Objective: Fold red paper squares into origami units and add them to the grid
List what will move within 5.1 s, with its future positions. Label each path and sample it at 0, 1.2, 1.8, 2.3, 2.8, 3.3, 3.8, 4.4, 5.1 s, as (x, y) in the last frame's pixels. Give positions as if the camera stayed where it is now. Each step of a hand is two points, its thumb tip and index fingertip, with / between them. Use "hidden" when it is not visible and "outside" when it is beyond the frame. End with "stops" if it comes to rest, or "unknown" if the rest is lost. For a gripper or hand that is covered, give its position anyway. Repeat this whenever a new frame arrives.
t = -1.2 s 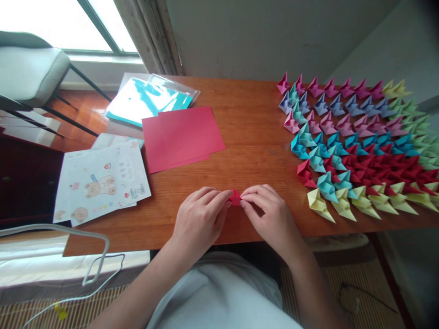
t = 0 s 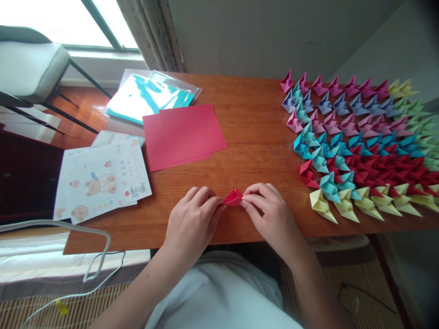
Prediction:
red folded origami paper: (234, 197) (234, 198) (234, 195) (239, 194) (239, 195) (236, 196) (240, 196) (244, 196) (238, 195)
left hand: (223, 204)/(223, 206) (224, 201)/(222, 205) (224, 200)/(221, 204) (231, 195)/(229, 195) (231, 197)/(231, 196) (229, 199)/(232, 196) (234, 202)/(235, 200) (241, 204)/(240, 200) (238, 196)/(238, 207)
right hand: (245, 201)/(241, 205) (244, 199)/(241, 204) (243, 198)/(241, 199) (243, 198)/(241, 197) (241, 198)/(239, 196) (242, 200)/(240, 200) (250, 197)/(247, 190) (245, 203)/(240, 201) (254, 197)/(244, 199)

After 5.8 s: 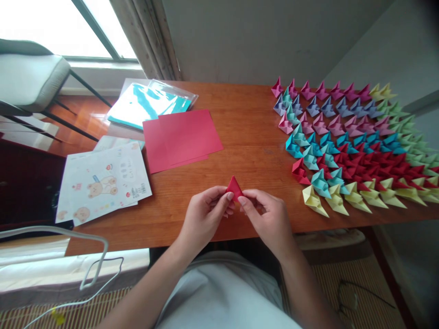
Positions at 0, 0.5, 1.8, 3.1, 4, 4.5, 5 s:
red folded origami paper: (234, 189) (235, 190) (243, 206) (240, 198) (235, 197) (235, 198) (239, 195)
left hand: (238, 194)/(236, 199) (237, 195)/(237, 203) (239, 207)/(236, 222) (241, 206)/(242, 204) (234, 194)/(232, 196) (233, 193)/(233, 190) (229, 198)/(235, 187)
right hand: (240, 199)/(236, 200) (241, 198)/(239, 203) (246, 193)/(245, 199) (247, 198)/(246, 201) (239, 206)/(236, 194) (240, 205)/(234, 199) (243, 202)/(239, 193)

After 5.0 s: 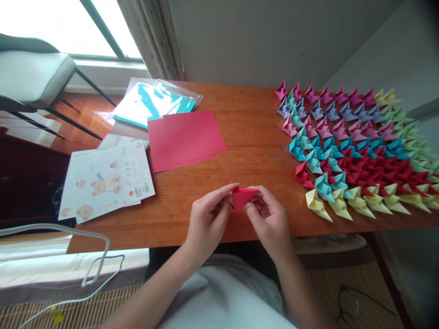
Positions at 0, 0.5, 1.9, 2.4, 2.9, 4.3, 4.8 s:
left hand: (232, 200)/(239, 188) (234, 201)/(237, 187) (233, 199)/(241, 192) (242, 205)/(240, 186) (248, 215)/(247, 196) (236, 199)/(244, 200) (240, 199)/(248, 198)
right hand: (246, 203)/(243, 195) (244, 202)/(242, 198) (248, 206)/(238, 196) (253, 208)/(243, 196) (251, 205)/(247, 195) (244, 210)/(237, 191) (245, 214)/(234, 196)

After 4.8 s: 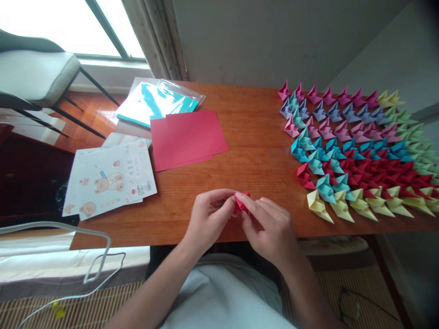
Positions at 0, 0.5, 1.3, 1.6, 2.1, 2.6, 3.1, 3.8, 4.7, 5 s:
red folded origami paper: (241, 202) (242, 201) (248, 201) (248, 202) (248, 203) (250, 210) (246, 204) (244, 203) (238, 196) (239, 196)
left hand: (242, 199)/(249, 198) (248, 203)/(248, 198) (254, 210)/(255, 211) (254, 211)/(253, 215) (256, 211)/(252, 214) (250, 206)/(249, 216) (253, 211)/(247, 213) (241, 202)/(244, 204) (236, 200)/(240, 200) (234, 202)/(239, 202)
right hand: (246, 213)/(236, 195) (247, 217)/(239, 193) (253, 199)/(249, 202) (252, 200)/(248, 202) (251, 198)/(251, 201) (251, 200)/(250, 209) (248, 198)/(246, 198) (249, 199)/(244, 202) (244, 202)/(239, 200) (242, 209)/(237, 202)

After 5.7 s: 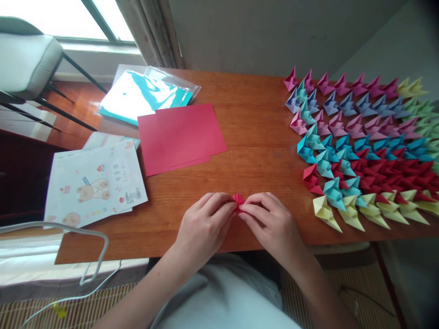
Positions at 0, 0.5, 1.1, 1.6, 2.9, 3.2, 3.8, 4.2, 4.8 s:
red folded origami paper: (238, 201) (239, 202) (239, 203) (238, 203) (238, 203) (239, 202) (242, 201) (240, 200) (249, 206)
left hand: (235, 211)/(239, 207) (234, 214)/(240, 207) (234, 216)/(242, 207) (233, 218)/(239, 212) (235, 206)/(233, 208) (234, 202)/(232, 203) (235, 201)/(240, 191) (232, 203)/(236, 198) (245, 219)/(241, 209)
right hand: (244, 213)/(239, 212) (244, 216)/(238, 213) (244, 216)/(236, 208) (245, 215)/(239, 212) (244, 205)/(243, 210) (245, 203)/(245, 210) (244, 205)/(246, 205) (247, 207)/(243, 208) (249, 214)/(253, 198)

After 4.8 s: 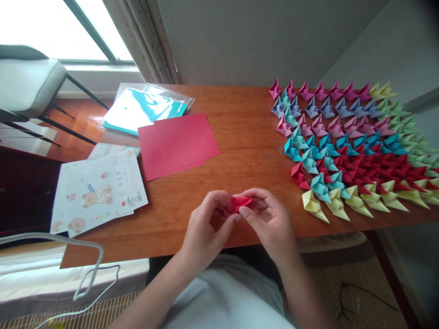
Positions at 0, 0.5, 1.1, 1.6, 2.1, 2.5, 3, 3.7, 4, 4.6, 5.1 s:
red folded origami paper: (240, 202) (240, 207) (239, 207) (239, 203) (241, 203) (243, 205) (240, 209) (235, 199) (234, 200) (235, 207) (237, 212)
left hand: (237, 214)/(233, 205) (239, 214)/(238, 203) (236, 209)/(234, 216) (236, 207)/(238, 214) (239, 210)/(240, 213) (241, 214)/(242, 216) (242, 213)/(241, 219) (234, 204)/(232, 206) (235, 205)/(234, 206) (239, 211)/(236, 210) (239, 215)/(239, 212)
right hand: (240, 208)/(244, 195) (239, 211)/(239, 193) (235, 214)/(236, 206) (236, 208)/(234, 207) (237, 206)/(237, 208) (237, 205)/(238, 212) (238, 202)/(239, 212) (235, 206)/(238, 219) (236, 207)/(243, 224) (242, 205)/(243, 217) (239, 202)/(239, 207)

